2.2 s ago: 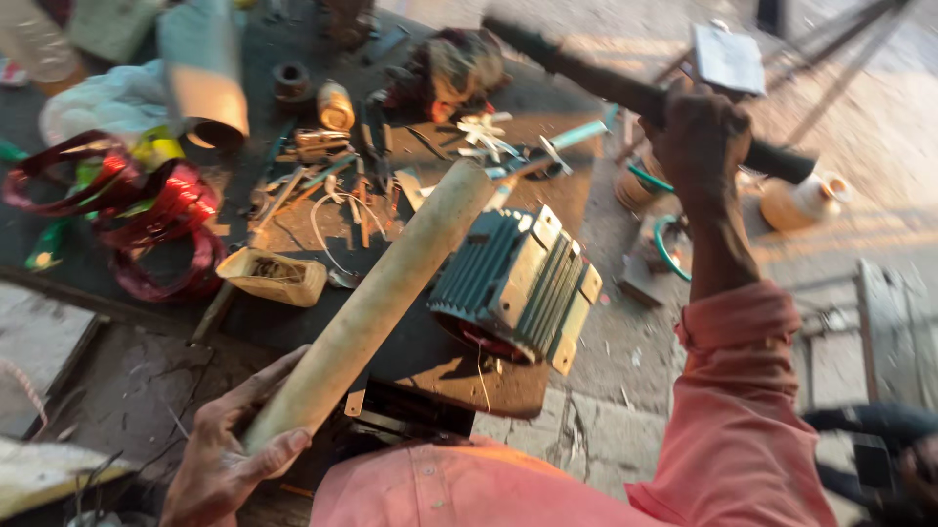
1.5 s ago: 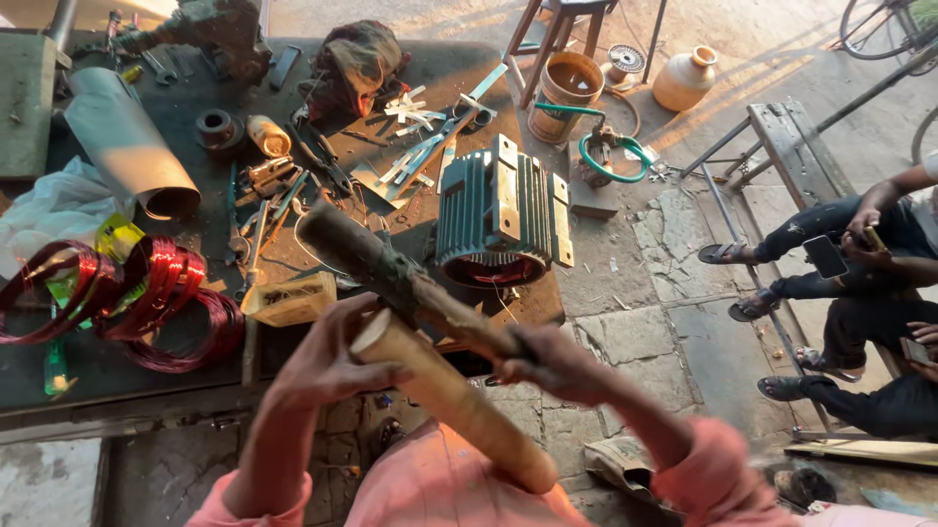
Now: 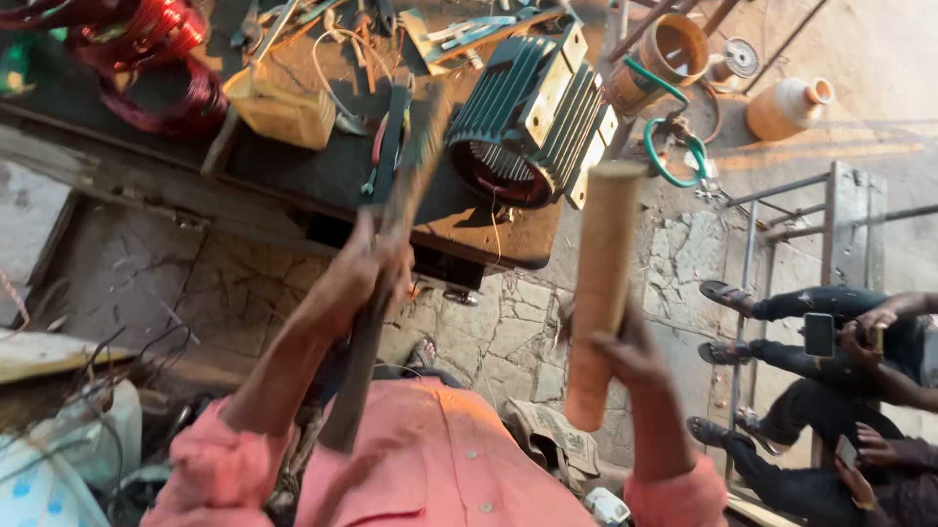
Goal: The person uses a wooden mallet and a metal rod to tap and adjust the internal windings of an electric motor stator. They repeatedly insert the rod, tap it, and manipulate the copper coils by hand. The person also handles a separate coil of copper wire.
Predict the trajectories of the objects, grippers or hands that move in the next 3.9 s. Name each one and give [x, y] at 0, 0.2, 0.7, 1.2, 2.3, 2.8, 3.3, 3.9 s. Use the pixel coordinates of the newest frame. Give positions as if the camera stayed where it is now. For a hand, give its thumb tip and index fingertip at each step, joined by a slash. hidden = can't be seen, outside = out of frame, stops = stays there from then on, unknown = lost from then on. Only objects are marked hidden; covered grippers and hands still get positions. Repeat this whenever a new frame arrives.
pale wooden mallet: [604, 293] [578, 318] [611, 159] [567, 121] [575, 263] [696, 175] [529, 291] [498, 268]
long dark rod: [381, 278] [397, 324] [468, 306] [454, 312] [450, 328] [439, 301] [411, 314] [406, 305]
left hand: [394, 232]/[398, 241] [416, 280]/[432, 294] [464, 266]/[505, 275] [450, 262]/[489, 274] [450, 273]/[469, 315] [439, 267]/[458, 283] [426, 280]/[439, 275] [423, 249]/[437, 261]
right hand: [583, 338]/[586, 287] [553, 341]/[583, 295] [596, 238]/[626, 157] [606, 202]/[591, 96] [579, 271]/[541, 223] [643, 267]/[735, 215] [524, 329]/[547, 279] [500, 310]/[515, 257]

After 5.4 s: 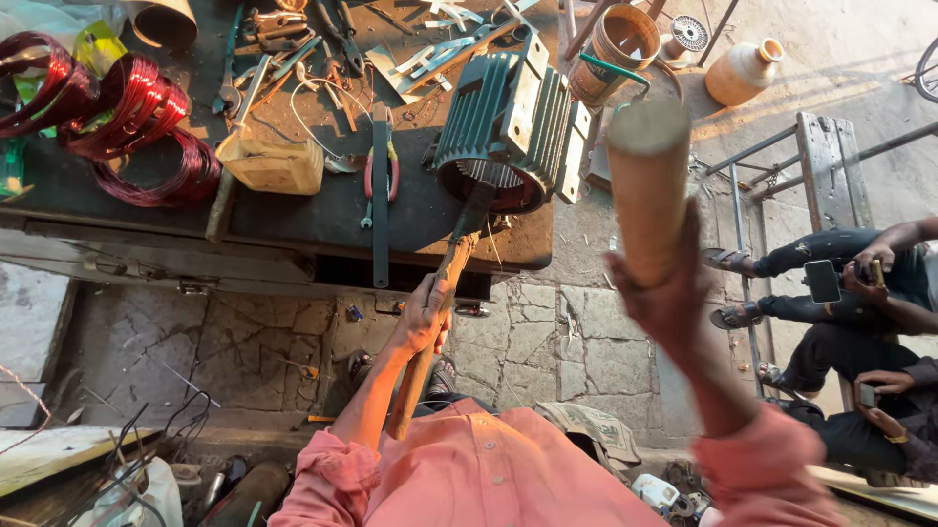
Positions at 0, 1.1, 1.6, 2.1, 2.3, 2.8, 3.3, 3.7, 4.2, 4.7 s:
pale wooden mallet: [649, 198] [550, 281] [423, 244] [375, 146] stops
long dark rod: [440, 303] [428, 339] [366, 247] [340, 133] stops
left hand: [442, 279]/[454, 283] [429, 286]/[447, 333] [382, 252]/[347, 220] [424, 221]/[442, 198] [463, 215]/[477, 195] [474, 208]/[499, 186] [471, 208]/[478, 199] [473, 208]/[488, 195] [460, 204]/[474, 185] [476, 183]/[439, 182]
right hand: [609, 261]/[689, 207] [552, 302]/[521, 253] [408, 261]/[437, 207] [479, 216]/[484, 207] [480, 213]/[481, 191] [472, 205]/[479, 195] [474, 210]/[476, 196] [474, 216]/[477, 198] [471, 195]/[478, 189] [472, 199]/[481, 194]

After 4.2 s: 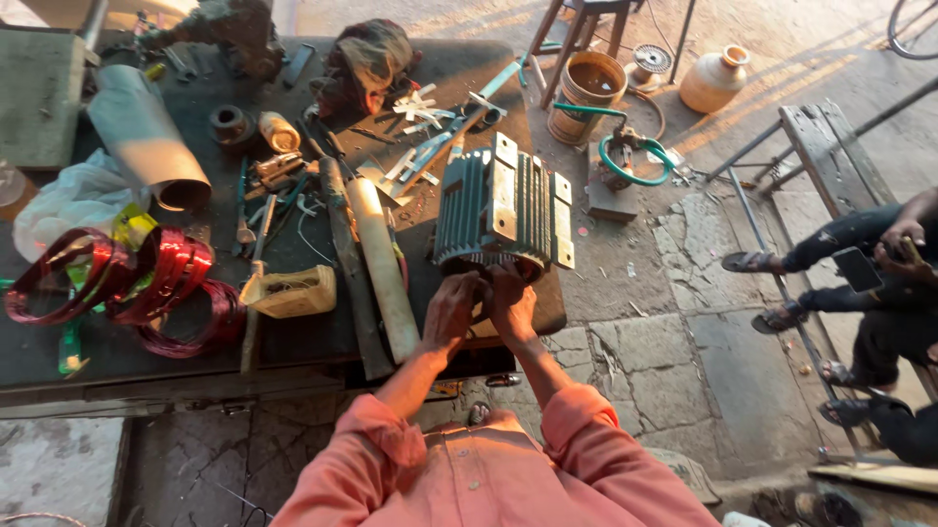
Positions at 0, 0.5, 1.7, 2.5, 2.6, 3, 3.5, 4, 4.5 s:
left hand: [470, 289]/[479, 269] [481, 264]/[446, 270] [495, 287]/[502, 262] [499, 276]/[498, 274] [501, 280]/[501, 270] [492, 283]/[497, 271] [495, 272]/[491, 272] [505, 284]/[495, 279] [489, 285]/[497, 262]
right hand: [479, 277]/[484, 269] [481, 278]/[488, 272] [506, 273]/[534, 260] [503, 266]/[530, 262] [504, 271]/[524, 265] [491, 300]/[503, 300] [500, 289]/[498, 288] [514, 279]/[513, 281] [502, 294]/[498, 274]

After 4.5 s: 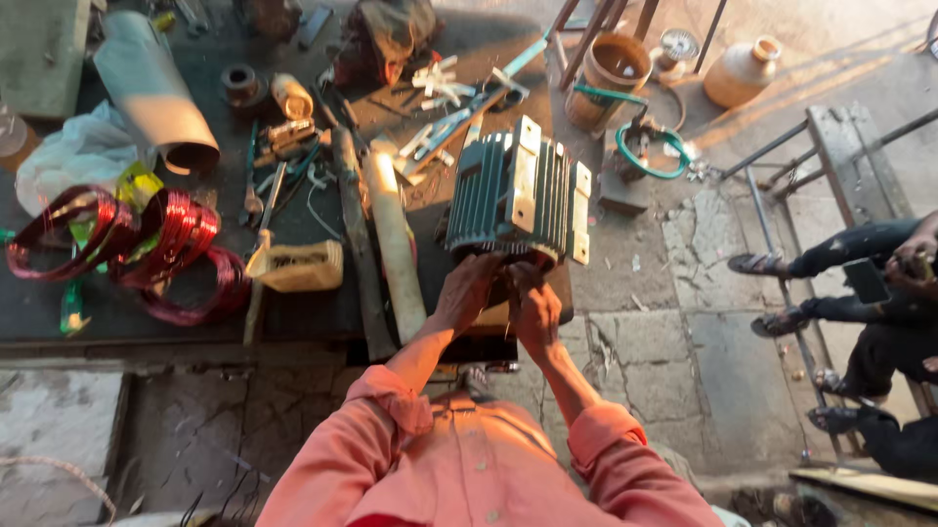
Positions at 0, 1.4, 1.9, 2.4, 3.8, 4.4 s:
right hand: [511, 283]/[509, 264] [505, 273]/[503, 264] [500, 277]/[501, 264] [507, 279]/[500, 263] [530, 257]/[516, 270] [518, 261]/[509, 277]

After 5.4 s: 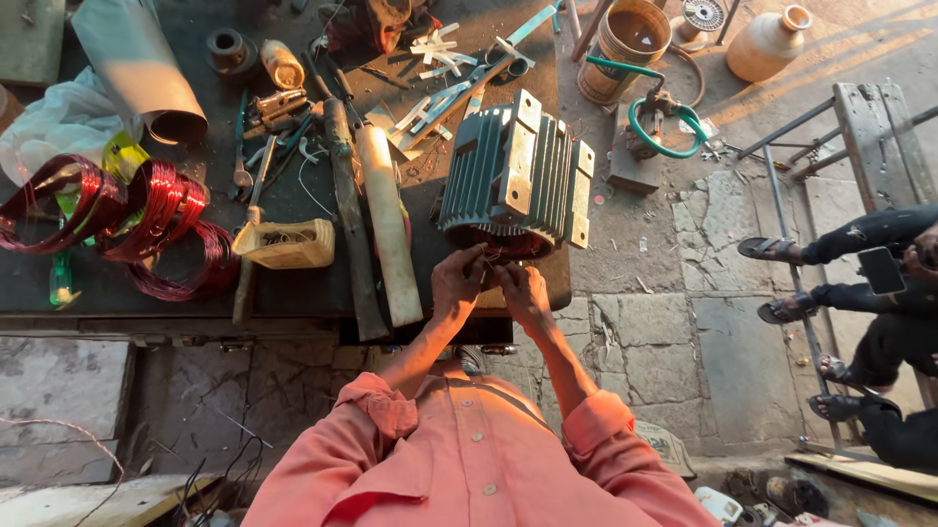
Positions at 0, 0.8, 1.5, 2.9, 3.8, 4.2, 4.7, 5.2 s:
large metal scissors: [466, 91] [466, 91] [466, 91] [466, 91] [466, 63] [605, 39] [548, 310] [541, 288]
thin pale string: [492, 269] [540, 271] [511, 268] [491, 321] [486, 316] [490, 313] [490, 273] [495, 302]
left hand: [482, 253]/[486, 239] [489, 253]/[484, 252] [494, 248]/[489, 249] [485, 283]/[487, 289] [468, 277]/[473, 282] [479, 279]/[484, 287] [486, 273]/[489, 279] [484, 271]/[489, 272]
right hand: [495, 265]/[500, 282] [561, 272]/[552, 279] [521, 279]/[528, 289] [501, 75]/[477, 60] [481, 55]/[464, 53] [649, 97]/[639, 63] [552, 343]/[548, 328] [537, 307]/[550, 308]

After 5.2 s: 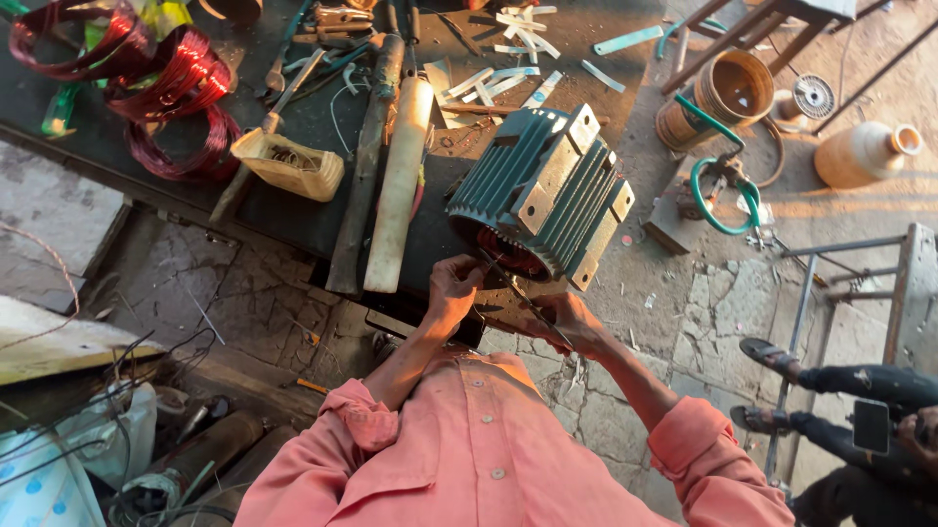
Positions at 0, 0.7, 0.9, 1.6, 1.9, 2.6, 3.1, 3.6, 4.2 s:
large metal scissors: [531, 307] [526, 303] [514, 305] [429, 196] [418, 209] stops
thin pale string: [482, 300] [476, 291] [452, 291] [381, 256] [413, 246] [679, 251] [656, 141] outside [586, 21]
left hand: [484, 266]/[488, 269] [475, 274]/[479, 271] [470, 286]/[470, 286] [371, 194]/[377, 196] [405, 119]/[399, 124] [551, 300]/[552, 296] [638, 161]/[642, 148] [605, 40]/[596, 21] [582, 163]/[556, 168]
right hand: [519, 323]/[533, 328] [530, 325]/[537, 329] [515, 331]/[513, 310] [415, 217]/[427, 188] [416, 243]/[406, 234] [712, 257]/[689, 250] [685, 103]/[665, 96] outside [501, 120]/[446, 130]

